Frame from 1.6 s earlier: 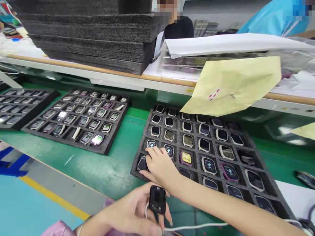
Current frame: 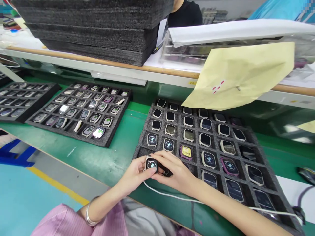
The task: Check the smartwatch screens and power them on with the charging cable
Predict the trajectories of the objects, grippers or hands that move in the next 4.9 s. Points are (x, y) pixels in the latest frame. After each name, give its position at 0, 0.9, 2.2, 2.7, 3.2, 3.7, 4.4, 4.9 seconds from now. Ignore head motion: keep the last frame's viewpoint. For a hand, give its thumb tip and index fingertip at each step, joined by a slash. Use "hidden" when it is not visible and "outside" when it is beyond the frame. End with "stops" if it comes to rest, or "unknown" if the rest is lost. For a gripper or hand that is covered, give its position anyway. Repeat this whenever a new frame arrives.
black charging puck with white cable: (151, 167) (167, 206) (160, 170) (163, 173) (162, 174) (162, 174) (162, 175) (165, 195)
silver smartwatch: (152, 165) (147, 160) stops
silver smartwatch: hidden hidden (163, 168) (164, 171) (164, 172) (163, 173) (163, 173) (171, 161)
left hand: (159, 168)/(160, 164) outside/(179, 206) (172, 173)/(171, 168) (173, 175)/(171, 172) (171, 175)/(171, 171) (171, 176)/(170, 172) (171, 176)/(171, 172) (176, 220)/(177, 198)
right hand: (153, 173)/(149, 157) (148, 168)/(146, 151) (164, 177)/(157, 161) (165, 179)/(159, 161) (163, 181)/(160, 163) (163, 180)/(160, 164) (163, 181)/(160, 165) (168, 169)/(167, 155)

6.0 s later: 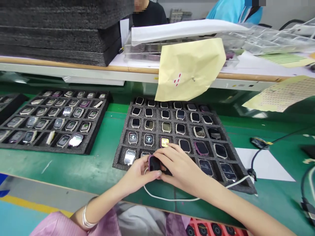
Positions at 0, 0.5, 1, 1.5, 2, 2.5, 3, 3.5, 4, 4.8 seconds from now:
black charging puck with white cable: (152, 166) (152, 168) (152, 169) (152, 170) (151, 164) (167, 165) (165, 170) (166, 172) stops
purple smartwatch: (155, 164) (153, 166) (153, 167) (153, 168) (169, 162) (173, 162) stops
silver smartwatch: (186, 162) (186, 162) (186, 162) (186, 162) (186, 164) (186, 166) (168, 167) (167, 170) stops
left hand: (164, 171)/(162, 160) (161, 167)/(161, 162) (161, 168)/(161, 164) (161, 170)/(160, 166) (161, 169)/(160, 161) (177, 176)/(175, 166) (179, 182)/(176, 164) (176, 173)/(174, 170) stops
right hand: (158, 170)/(153, 159) (155, 174)/(153, 160) (153, 179)/(151, 160) (152, 179)/(151, 162) (171, 170)/(167, 155) (190, 172)/(186, 162) (170, 174)/(165, 164) (168, 178)/(165, 164) stops

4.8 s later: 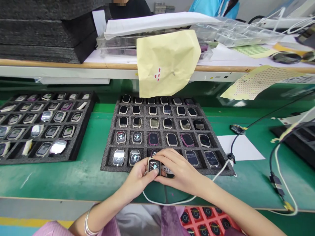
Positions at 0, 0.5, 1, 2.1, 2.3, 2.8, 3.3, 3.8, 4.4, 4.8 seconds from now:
black charging puck with white cable: (153, 168) (152, 163) (148, 162) (167, 160) (167, 160) (167, 160) (168, 161) (168, 161) stops
silver smartwatch: (154, 167) (172, 156) (179, 160) stops
silver smartwatch: (191, 157) (191, 157) (194, 160) (167, 158) (168, 158) (168, 159) (168, 160) (177, 161) (198, 161) (198, 161)
silver smartwatch: (211, 159) (211, 159) (211, 159) (211, 159) (211, 159) (211, 159) (211, 159) (211, 159) (216, 162) (219, 162)
left hand: (161, 168)/(161, 165) (161, 172)/(161, 165) (155, 170)/(157, 164) (177, 162)/(176, 157) (177, 162)/(176, 158) (177, 163)/(176, 158) (179, 163)/(176, 158) (180, 169)/(178, 159) (181, 171)/(178, 166) (180, 173)/(177, 164)
right hand: (155, 175)/(153, 160) (171, 164)/(167, 150) (198, 165)/(191, 153) (167, 166)/(166, 152) (168, 168)/(168, 152) (169, 169)/(167, 152) (169, 170)/(168, 153) (180, 169)/(179, 153) (222, 168)/(212, 154) (217, 167)/(216, 158)

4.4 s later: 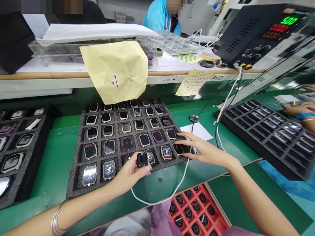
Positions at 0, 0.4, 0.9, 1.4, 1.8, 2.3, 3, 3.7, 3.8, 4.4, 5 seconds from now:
black charging puck with white cable: (142, 160) (141, 159) (135, 161) (136, 161) (137, 162) (137, 161) (138, 164) (140, 166) (139, 166) (145, 160) (155, 170)
silver smartwatch: (179, 148) (181, 147) (140, 158) (140, 159) (141, 160) (141, 160) (142, 161) (142, 163) (142, 162) (176, 144) (176, 144)
left hand: (150, 166)/(149, 162) (150, 168)/(148, 161) (149, 170)/(148, 151) (146, 162)/(147, 156) (146, 163)/(147, 156) (146, 162)/(147, 156) (148, 165)/(149, 158) (148, 167)/(149, 159) (148, 167)/(149, 159) (147, 162)/(150, 151) (161, 219)/(157, 163)
right hand: (184, 152)/(175, 143) (180, 152)/(179, 144) (141, 163)/(135, 150) (138, 167)/(135, 152) (138, 170)/(135, 152) (140, 169)/(135, 151) (140, 170)/(137, 153) (141, 171)/(138, 155) (140, 171)/(137, 155) (181, 154)/(178, 141) (155, 162)/(158, 175)

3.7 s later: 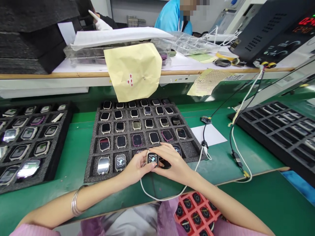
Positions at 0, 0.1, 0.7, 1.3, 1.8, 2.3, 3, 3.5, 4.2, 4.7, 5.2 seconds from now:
black charging puck with white cable: (152, 161) (152, 160) (154, 154) (167, 162) (197, 128) stops
silver smartwatch: (103, 165) (103, 165) (103, 165) (103, 165) (103, 165) (107, 155) (101, 146) (106, 137) (117, 135) (120, 140) (122, 147)
silver smartwatch: (121, 163) (121, 163) (121, 163) (121, 163) (121, 163) (121, 163) (120, 152) (123, 151) (112, 151) (112, 151) hidden
silver smartwatch: (153, 159) (153, 159) (187, 144) stops
left hand: (160, 162)/(160, 156) (160, 163)/(160, 156) (159, 157)/(161, 148) (173, 211)/(169, 159) (126, 173)/(127, 177) (106, 144)/(107, 145) (100, 138)/(102, 142) (110, 132)/(113, 128) (111, 127)/(121, 122) (115, 131)/(126, 128) (118, 136)/(130, 150)
right hand: (152, 167)/(149, 151) (151, 167)/(148, 151) (192, 154)/(190, 141) (167, 158)/(169, 171) (214, 119)/(220, 129) (125, 149)/(120, 149) (119, 153)/(119, 151) (121, 151)/(121, 146) (118, 141)/(119, 134) (119, 141)/(120, 136) (118, 148)/(120, 138)

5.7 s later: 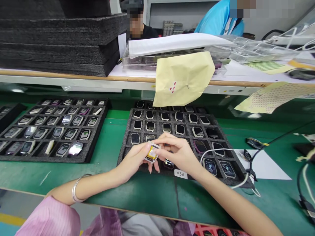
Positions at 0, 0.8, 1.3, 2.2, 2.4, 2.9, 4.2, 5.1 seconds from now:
silver smartwatch: (152, 153) (142, 144) (147, 142) (148, 148) (146, 147) (145, 145) (147, 142) (148, 148)
silver smartwatch: hidden (151, 157) (163, 140) (161, 147) (162, 147) (167, 146) (166, 143) (169, 146)
left hand: (153, 143)/(162, 154) (151, 149)/(148, 143) (153, 147)/(153, 134) (156, 153)/(157, 143) (154, 152)/(155, 141) (152, 151)/(154, 142) (154, 147)/(153, 135) (149, 151)/(154, 139)
right hand: (157, 149)/(152, 143) (148, 155)/(152, 157) (169, 135)/(159, 129) (164, 148)/(157, 136) (165, 148)/(158, 135) (171, 147)/(163, 135) (172, 140)/(161, 132) (170, 146)/(164, 136)

